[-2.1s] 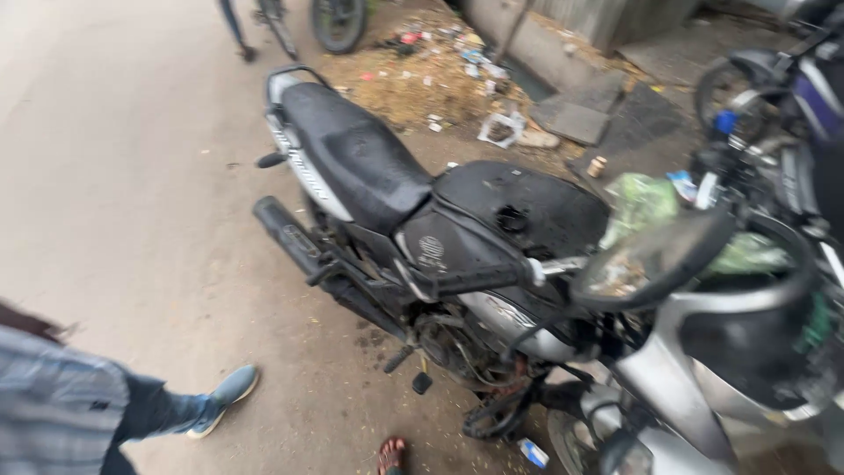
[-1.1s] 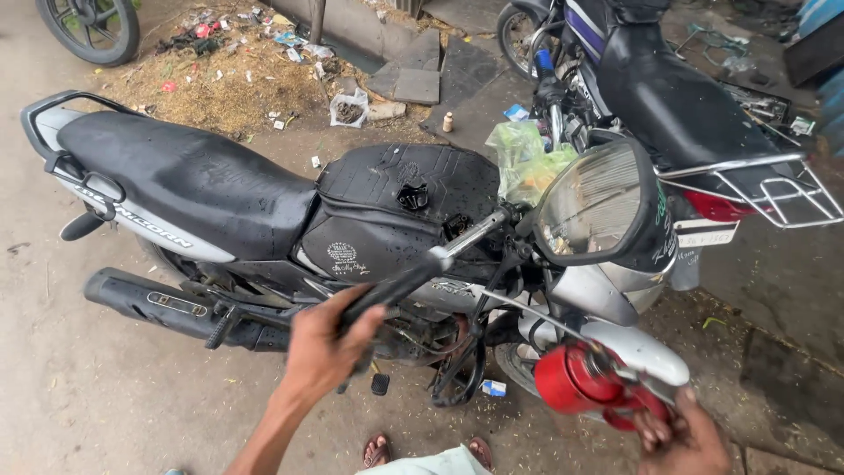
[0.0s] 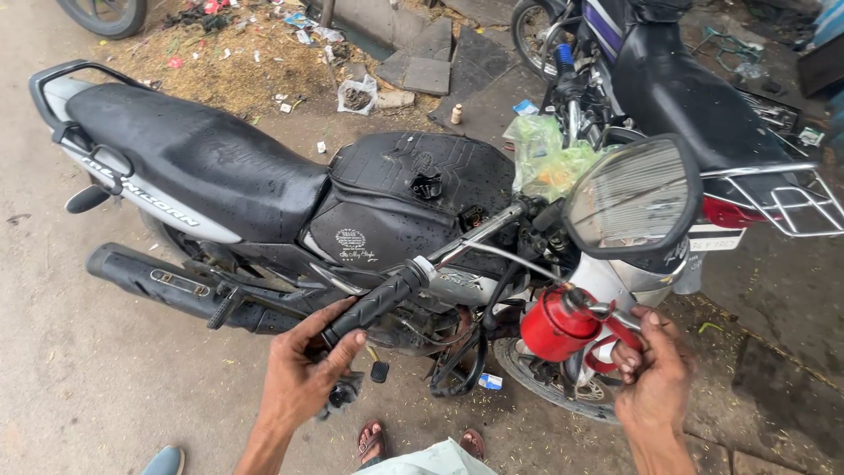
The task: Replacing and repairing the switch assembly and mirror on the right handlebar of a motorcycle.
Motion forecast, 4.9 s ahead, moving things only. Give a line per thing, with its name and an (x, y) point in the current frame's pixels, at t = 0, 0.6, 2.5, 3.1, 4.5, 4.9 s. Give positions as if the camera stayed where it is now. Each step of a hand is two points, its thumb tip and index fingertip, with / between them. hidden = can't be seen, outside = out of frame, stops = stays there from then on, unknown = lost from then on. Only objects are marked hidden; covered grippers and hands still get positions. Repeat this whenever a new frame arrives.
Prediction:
red oil can: (561, 325) (633, 371) outside outside stops
grey rag: (343, 392) (365, 348) outside outside (400, 398) (366, 170)
black throttle grip: (369, 306) (426, 262) hidden hidden (446, 253) (446, 253)
left hand: (361, 335)/(352, 305) (422, 266)/(413, 294) outside/(388, 472) outside/(397, 467) (393, 386)/(399, 384) (376, 171)/(367, 162)
right hand: (653, 318)/(640, 315) (756, 418)/(721, 405) outside outside unknown

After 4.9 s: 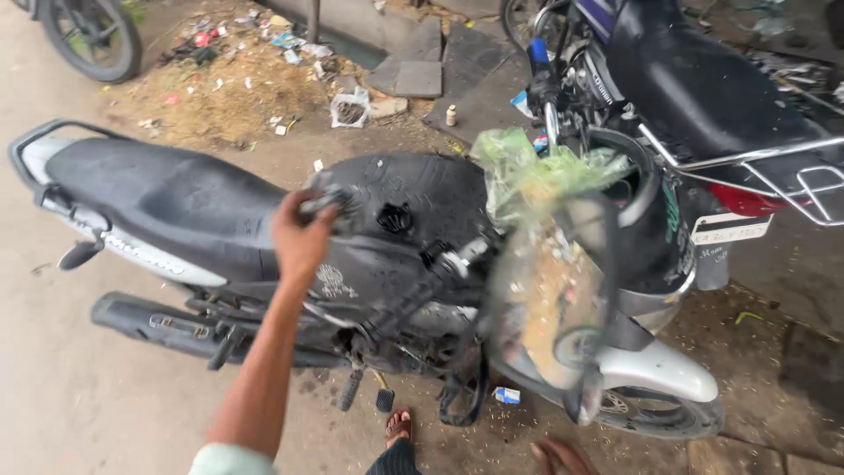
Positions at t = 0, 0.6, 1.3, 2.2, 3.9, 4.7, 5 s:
grey rag: (327, 207) (350, 193) stops
handlebar with rear-view mirror: (475, 248) (475, 248) (540, 252) (530, 251) (530, 251) (533, 249) (536, 245)
left hand: (331, 211)/(322, 202) (410, 208)/(402, 213) (430, 309)/(432, 270) (420, 295)/(421, 269) (426, 333)/(446, 309) (450, 293)/(436, 269) (465, 292)/(454, 271)
right hand: (540, 451)/(545, 443) (421, 296)/(462, 273) (448, 323)/(465, 301) (449, 308)/(455, 283) (460, 307)/(454, 309) (469, 296)/(458, 284) (470, 297)/(456, 291)

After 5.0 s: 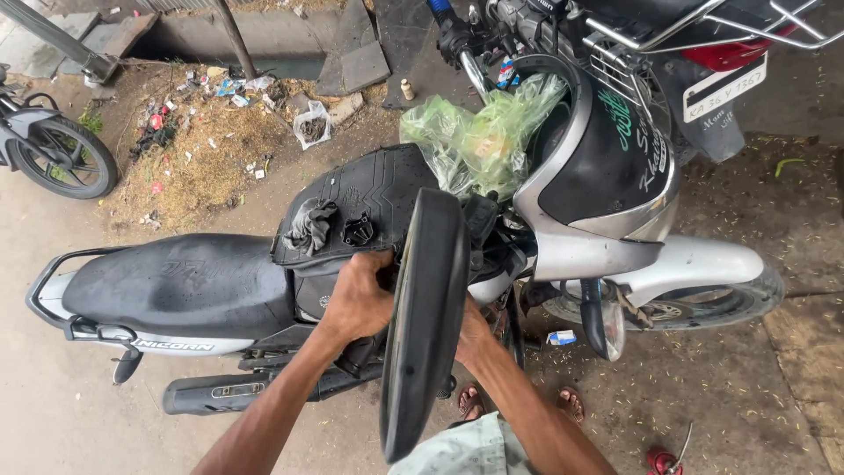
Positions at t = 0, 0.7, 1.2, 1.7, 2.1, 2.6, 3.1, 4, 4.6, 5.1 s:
black throttle grip: hidden (367, 353) (363, 349) (360, 346) (365, 343) (354, 346) (380, 330) (381, 344) (423, 372) (412, 359)
handlebar with rear-view mirror: (477, 218) (478, 225) (477, 226) (481, 220) (490, 216) (472, 219) (451, 224) (432, 240) (464, 240) (429, 218)
left hand: (421, 294)/(409, 275) (409, 304)/(410, 270) (415, 286)/(414, 274) (406, 289)/(415, 259) (404, 305)/(411, 278) (414, 271)/(408, 256) (414, 279)/(407, 257) (398, 262)/(432, 270) (402, 269)/(427, 273) (384, 263)/(436, 253)
right hand: (442, 289)/(429, 286) (440, 300)/(435, 293) (438, 295)/(436, 284) (439, 282)/(433, 273) (435, 286)/(432, 278) (437, 287)/(436, 282) (453, 283)/(455, 280) (376, 349)/(411, 329) (402, 386)/(455, 370) unknown

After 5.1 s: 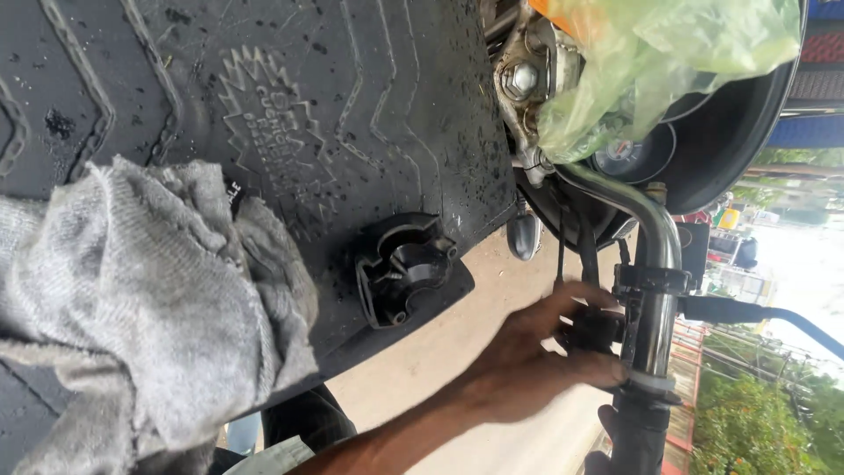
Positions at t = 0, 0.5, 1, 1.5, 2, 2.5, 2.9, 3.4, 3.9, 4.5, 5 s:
grey rag: (152, 310) (152, 310) (152, 310) (152, 310) (152, 310) (152, 310) (152, 310) (152, 310) (152, 310) (152, 310) (189, 314)
black throttle grip: (604, 437) (612, 442) (620, 449) (620, 449) (597, 451) (593, 445) (590, 442) (612, 458) stops
black wired switch assembly: (593, 330) (583, 326) (569, 324) (575, 315) (592, 339) (594, 334) (613, 337) (599, 332) (592, 324) (583, 333) hidden
handlebar with rear-view mirror: (657, 274) (646, 275) (640, 278) (640, 278) (640, 278) (640, 278) (640, 278) (640, 278) (662, 293) stops
left hand: (609, 371)/(593, 293) (587, 368)/(587, 292) (583, 366)/(573, 280) (577, 350)/(557, 269) (593, 380)/(579, 306) (609, 375)/(593, 309) (633, 382)/(615, 302) (606, 360)/(600, 309) (597, 361)/(574, 309) (592, 367)/(557, 303) outside/(418, 470)

